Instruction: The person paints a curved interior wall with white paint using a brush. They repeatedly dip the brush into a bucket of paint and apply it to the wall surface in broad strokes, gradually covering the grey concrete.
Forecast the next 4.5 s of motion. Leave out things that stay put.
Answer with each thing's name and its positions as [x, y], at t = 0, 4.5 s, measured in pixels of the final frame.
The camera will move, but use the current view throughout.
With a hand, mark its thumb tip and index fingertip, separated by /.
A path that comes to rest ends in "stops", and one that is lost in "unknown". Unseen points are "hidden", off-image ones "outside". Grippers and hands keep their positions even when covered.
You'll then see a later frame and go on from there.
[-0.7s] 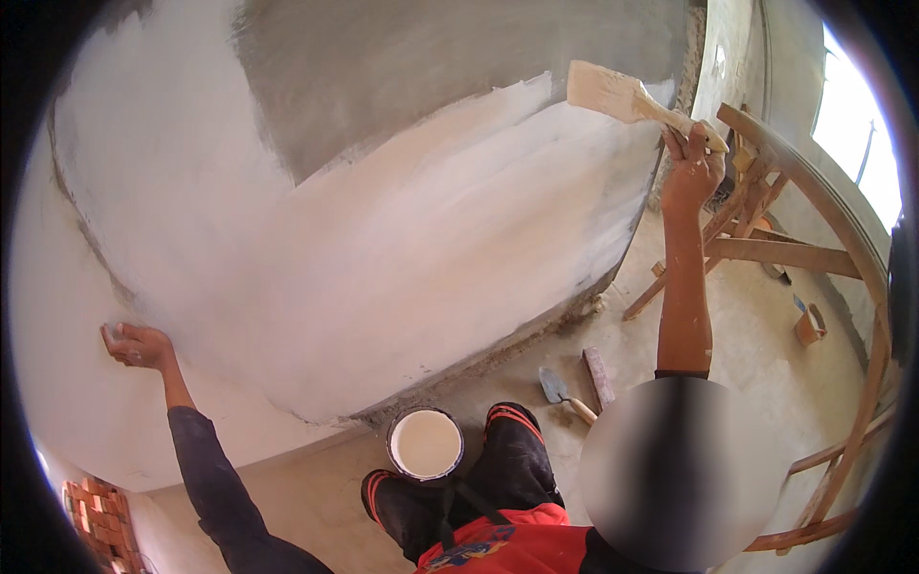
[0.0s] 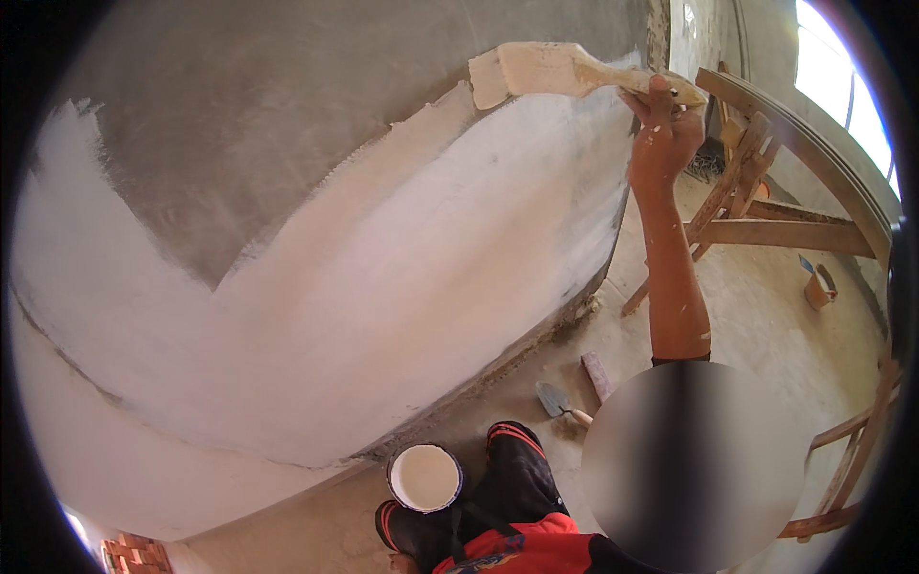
wide wooden paintbrush: [596, 73] [568, 104]
right hand: [659, 79]/[657, 80] [625, 120]/[641, 114]

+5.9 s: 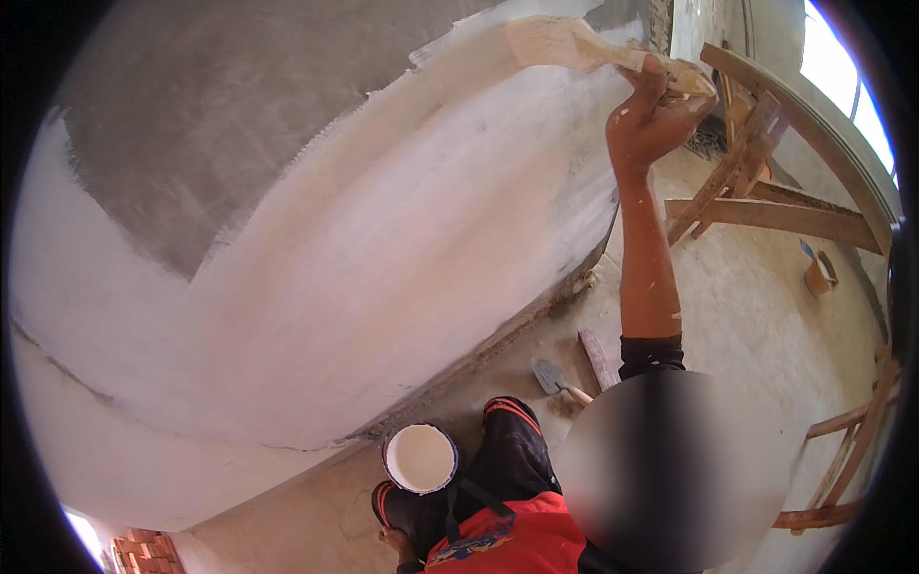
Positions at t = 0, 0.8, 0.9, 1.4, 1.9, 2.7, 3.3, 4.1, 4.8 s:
wide wooden paintbrush: [603, 52] [494, 160] [495, 174] [583, 34] [633, 30] [646, 32] [546, 84] [520, 93] [441, 166]
right hand: [649, 60]/[677, 65] [499, 192]/[548, 168] [505, 191]/[553, 163] [628, 37]/[651, 32] [648, 33]/[681, 40] [670, 35]/[696, 38] [553, 105]/[563, 88] [551, 94]/[588, 64] [474, 174]/[481, 152]

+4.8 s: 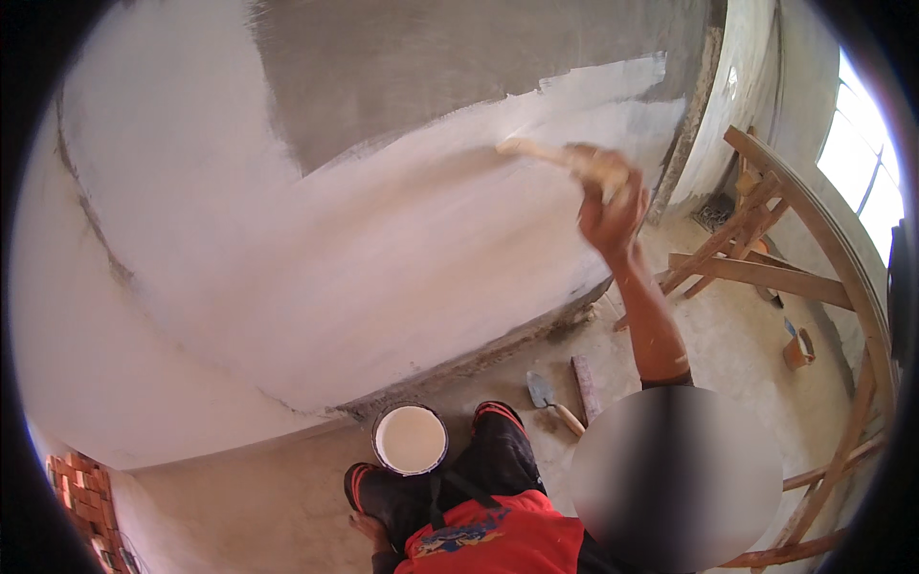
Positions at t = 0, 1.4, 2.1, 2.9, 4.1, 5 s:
wide wooden paintbrush: [563, 158] [520, 363] [403, 428] [432, 413] [463, 418] [474, 391]
left hand: [358, 508]/[348, 509] [345, 471]/[334, 462] [538, 472]/[542, 461] [354, 473]/[364, 466] [414, 481]/[417, 475] [474, 502]/[474, 487]
right hand: [582, 169]/[591, 157] [513, 357]/[528, 326] [394, 411]/[393, 403] [432, 405]/[429, 398] [467, 418]/[465, 405] [485, 352]/[482, 357]

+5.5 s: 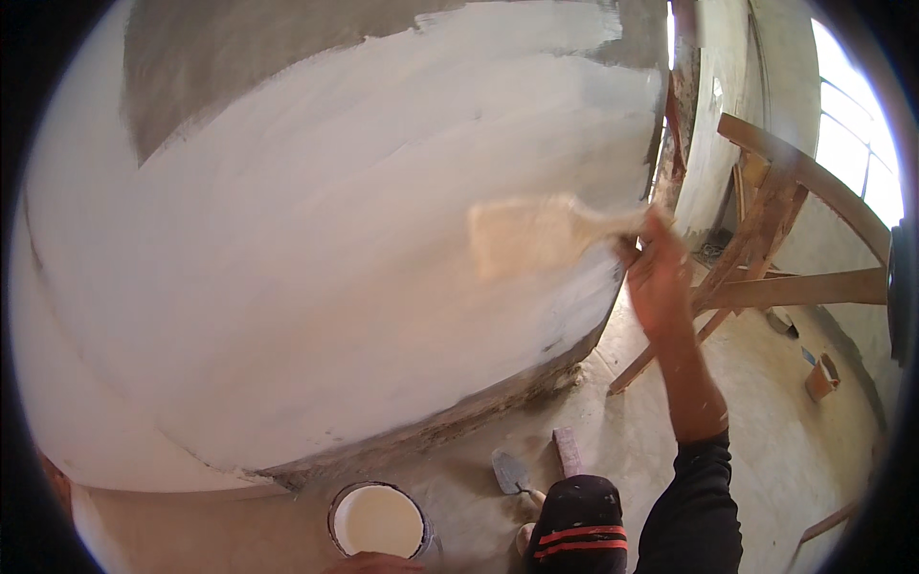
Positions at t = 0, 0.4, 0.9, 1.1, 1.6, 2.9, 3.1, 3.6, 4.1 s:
wide wooden paintbrush: [589, 225] [659, 83] [563, 110] [581, 106] [541, 135] [648, 62] [672, 63] [663, 59] [631, 61]
left hand: outside [595, 510]/[606, 469] [607, 512]/[605, 490] [606, 510]/[604, 491] [605, 508]/[601, 490] [606, 501]/[609, 491] stops
right hand: [660, 217]/[642, 212] [720, 102]/[709, 99] [654, 117]/[645, 114] [659, 117]/[654, 114] [605, 149]/[620, 135] [695, 70]/[697, 73] [713, 67]/[719, 76] [690, 54]/[696, 55] [695, 43]/[689, 46]

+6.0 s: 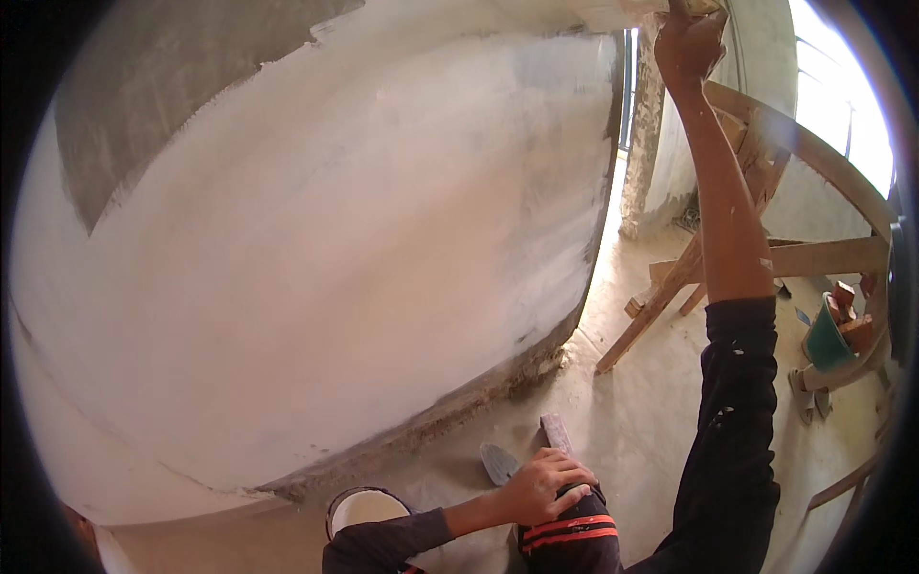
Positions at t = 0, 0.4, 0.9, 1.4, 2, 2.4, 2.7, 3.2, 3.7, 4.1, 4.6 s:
wide wooden paintbrush: [642, 9] [630, 19] [582, 23] [467, 43] [587, 24] [611, 15] [525, 19] [583, 10] [660, 26] stops
right hand: [673, 2]/[688, 1] [661, 19]/[664, 12] [645, 19]/[650, 5] [501, 23]/outside [621, 11]/[635, 7] outside outside outside [688, 9]/[705, 13] [685, 25]/[693, 18] [682, 20]/[703, 20]

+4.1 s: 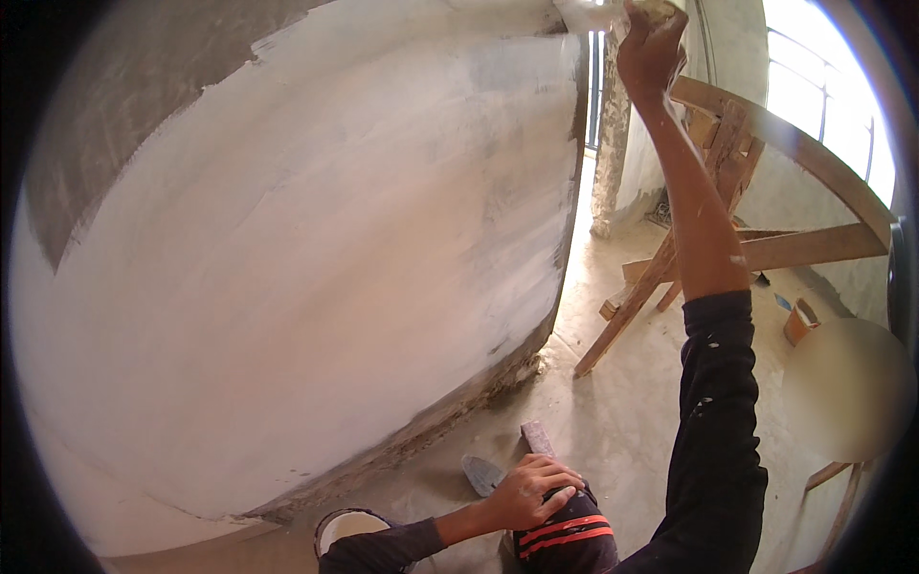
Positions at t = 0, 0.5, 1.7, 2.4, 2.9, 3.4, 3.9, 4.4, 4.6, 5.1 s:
wide wooden paintbrush: [612, 14] [616, 18] [611, 16] [606, 16] [487, 200] [344, 543] [350, 552] [370, 547] [371, 542] [373, 531]
right hand: [642, 17]/[650, 9] [637, 10]/[661, 9] outside outside [496, 174]/[509, 120] [339, 546]/[321, 523] [352, 550]/[344, 539] [376, 547]/[365, 539] [378, 543]/[368, 533] [376, 522]/[371, 510]

